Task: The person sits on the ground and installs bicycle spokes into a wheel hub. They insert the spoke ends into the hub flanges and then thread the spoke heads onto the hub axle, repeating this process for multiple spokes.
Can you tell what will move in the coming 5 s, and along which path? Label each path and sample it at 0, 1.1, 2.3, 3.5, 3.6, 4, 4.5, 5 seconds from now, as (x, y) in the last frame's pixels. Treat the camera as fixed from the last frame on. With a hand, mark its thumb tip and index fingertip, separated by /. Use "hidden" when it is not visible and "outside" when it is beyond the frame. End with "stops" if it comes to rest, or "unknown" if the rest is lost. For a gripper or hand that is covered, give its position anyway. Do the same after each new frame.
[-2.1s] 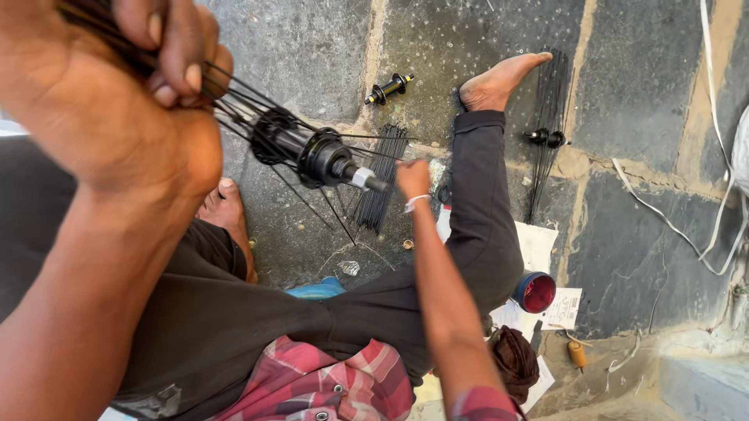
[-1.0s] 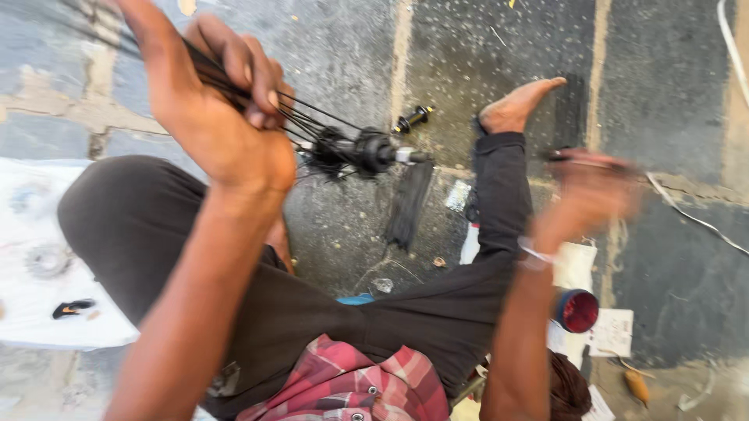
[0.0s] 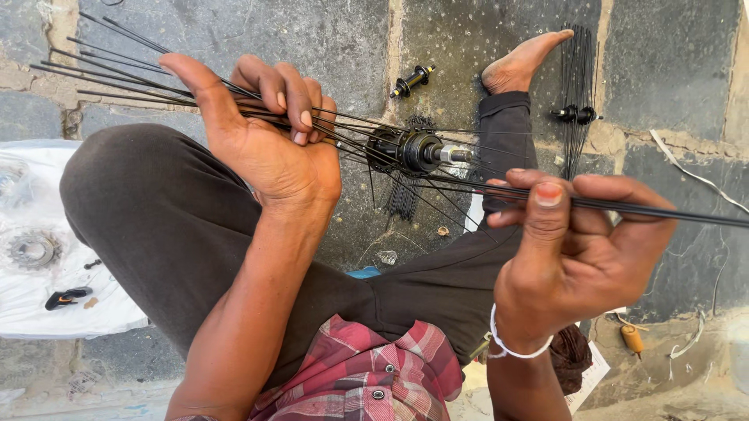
black rear wheel hub with spokes: (404, 151) (398, 160) (401, 180) (400, 187) (399, 187) (402, 188) (387, 185) (331, 144)
small bunch of black spokes: (585, 202) (573, 201) (622, 177) (580, 206) (581, 215) hidden hidden hidden
left hand: (160, 76)/(271, 122) (179, 85)/(275, 117) (206, 85)/(290, 125) (210, 83)/(293, 125) (210, 83)/(293, 125) (211, 85)/(293, 125) (176, 83)/(270, 130) outside/(195, 66)
right hand: (561, 180)/(588, 192) (525, 180)/(551, 182) (728, 176)/(702, 125) (561, 179)/(551, 175) (556, 187)/(548, 183) (461, 219)/(485, 183) (462, 239)/(459, 233) (540, 146)/(545, 144)

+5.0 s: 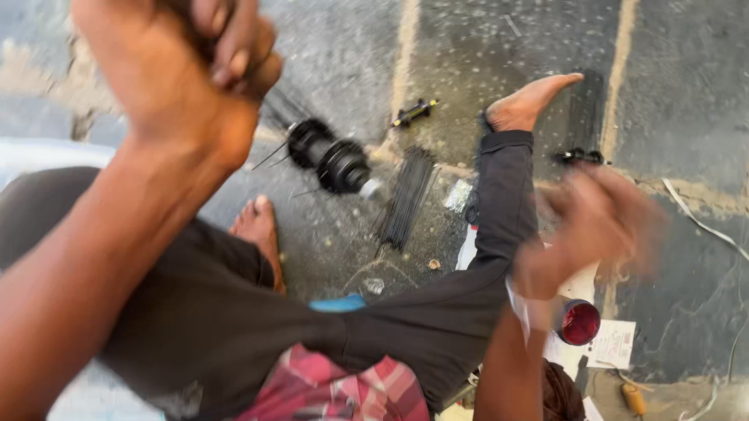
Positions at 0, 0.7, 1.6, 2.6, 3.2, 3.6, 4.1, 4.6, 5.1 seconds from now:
black rear wheel hub with spokes: (328, 156) (329, 141) (338, 190) (329, 210) (313, 182) (268, 131) (268, 127) (299, 142) (298, 133)
single black spoke: hidden (421, 172) (486, 317) hidden hidden hidden hidden hidden hidden
left hand: outside/(186, 63) outside/(225, 78) outside/(260, 59) outside/(271, 108) (437, 23)/(384, 117) (423, 90)/(387, 79) (388, 30)/(379, 19) (432, 88)/(414, 56) outside/(368, 16)
right hand: (547, 170)/(553, 169) (420, 176)/(430, 170) (486, 305)/(514, 316) (438, 211)/(454, 157) (525, 99)/(504, 88) (701, 55)/(672, 70) (442, 191)/(441, 181) (721, 42)/(711, 40) (335, 164)/(349, 168)

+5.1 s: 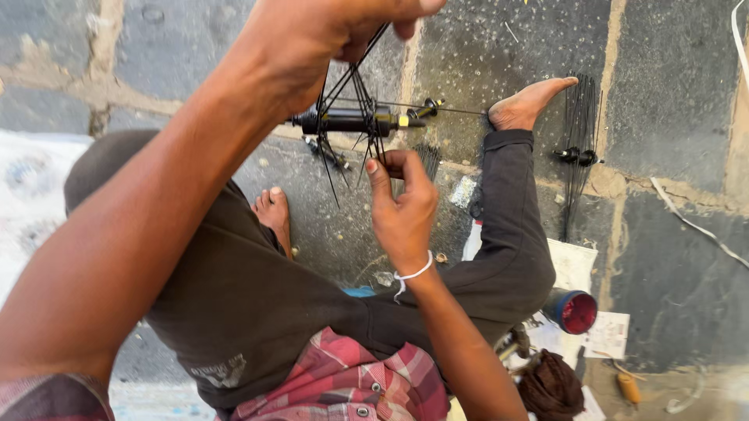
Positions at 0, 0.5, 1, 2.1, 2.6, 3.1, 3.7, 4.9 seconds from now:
black rear wheel hub with spokes: (348, 120) (332, 115) (388, 136) (405, 133) (426, 113) (426, 153) (413, 151) (429, 148)
left hand: (414, 8)/(405, 27) (424, 26)/(430, 26) (468, 115)/(457, 80) (487, 87)/(499, 30) (527, 67)/outside unknown
right hand: (370, 158)/(381, 163) (377, 192)/(385, 183) (439, 142)/(450, 105) (635, 41)/(603, 27) (375, 119)/(395, 85) (452, 51)/(442, 83) outside/(513, 37) (410, 154)/(427, 152)

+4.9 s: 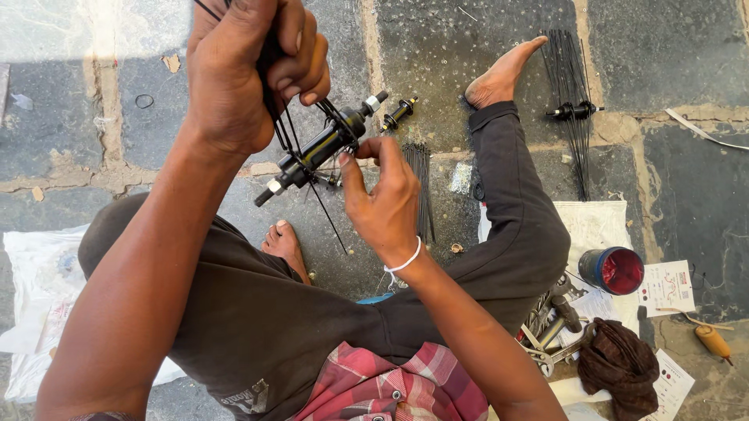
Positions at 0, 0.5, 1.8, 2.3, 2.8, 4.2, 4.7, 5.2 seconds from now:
black rear wheel hub with spokes: (322, 147) (299, 137) (292, 155) (283, 145) (292, 143) (460, 80) outside outside
left hand: outside/(277, 60) outside/(265, 60) (354, 70)/(336, 99) outside/(311, 53) unknown
right hand: (344, 158)/(363, 153) (358, 165)/(365, 153) (421, 95)/(426, 58) (330, 191)/(336, 177) (336, 172)/(347, 171) (589, 210)/(619, 214) outside (644, 37)/(680, 31)

